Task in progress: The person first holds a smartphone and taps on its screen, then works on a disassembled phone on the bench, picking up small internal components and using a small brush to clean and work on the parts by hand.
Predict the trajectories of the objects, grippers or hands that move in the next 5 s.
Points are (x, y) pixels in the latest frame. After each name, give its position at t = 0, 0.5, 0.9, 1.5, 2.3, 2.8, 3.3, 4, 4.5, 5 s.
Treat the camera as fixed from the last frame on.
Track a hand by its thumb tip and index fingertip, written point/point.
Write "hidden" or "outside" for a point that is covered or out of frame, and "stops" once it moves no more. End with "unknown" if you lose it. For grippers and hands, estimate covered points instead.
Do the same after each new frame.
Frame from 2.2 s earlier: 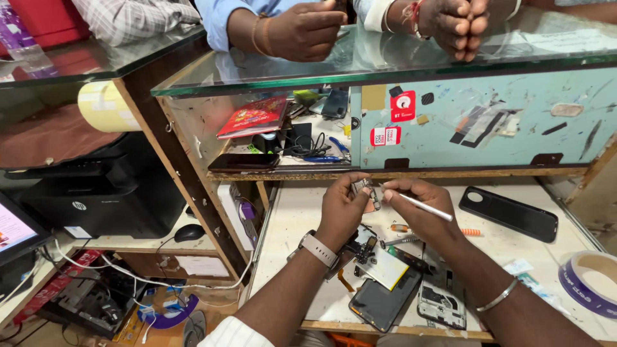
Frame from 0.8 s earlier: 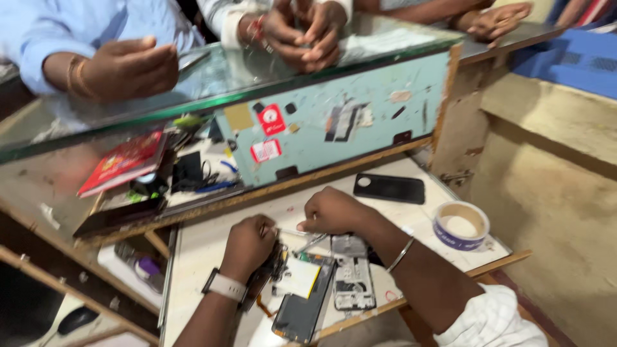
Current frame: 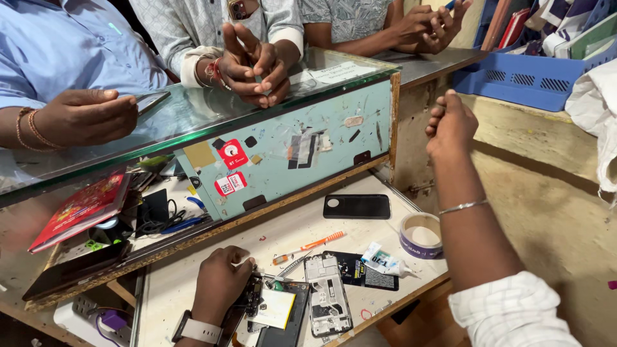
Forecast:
small phone circuit board: (243, 262) (243, 262) (245, 262) (253, 264) (244, 242) (249, 238) (258, 238) (259, 237) (260, 233) (261, 233)
thin silver pen-shaped tool: (292, 265) (292, 265) (292, 265) (292, 265) (280, 247) (305, 224) (298, 224) (299, 223) (297, 231) (293, 235)
left hand: (251, 261)/(244, 255) (252, 260)/(243, 255) (252, 260)/(244, 255) (263, 269)/(250, 264) (235, 236)/(236, 234) (249, 237)/(244, 224) (257, 239)/(250, 229) (260, 238)/(251, 226) (265, 226)/(257, 215) (267, 227)/(258, 218)
right hand: (449, 90)/(441, 101) (443, 81)/(440, 91) (407, 108)/(406, 112) (296, 262)/(290, 251) (292, 256)/(300, 250) (274, 235)/(274, 228) (269, 235)/(267, 227) (269, 235)/(269, 227) stops

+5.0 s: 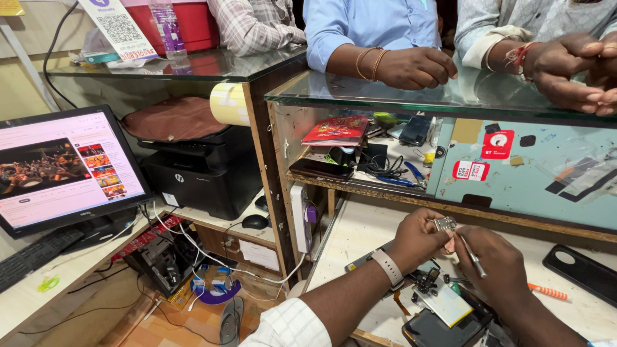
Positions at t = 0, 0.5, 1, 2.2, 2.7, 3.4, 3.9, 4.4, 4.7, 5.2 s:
small phone circuit board: (446, 230) (450, 231) (456, 241) (455, 250) stops
thin silver pen-shaped tool: (471, 254) (495, 247) (496, 250) (485, 258) stops
left hand: (455, 229)/(449, 216) (453, 237)/(447, 221) (454, 246)/(457, 230) (448, 253)/(458, 243) (446, 254)/(455, 242) (446, 255)/(456, 241) (448, 255)/(457, 238) (447, 254)/(455, 235) (447, 254)/(456, 236) (452, 260)/(458, 241)
right hand: (456, 243)/(459, 231) (465, 235)/(462, 234) (462, 245)/(459, 250) (460, 258)/(460, 259) (459, 259)/(460, 260) (460, 261)/(463, 265) (459, 260)/(465, 265) (458, 258)/(461, 263) (458, 260)/(462, 264) (459, 264)/(465, 269)

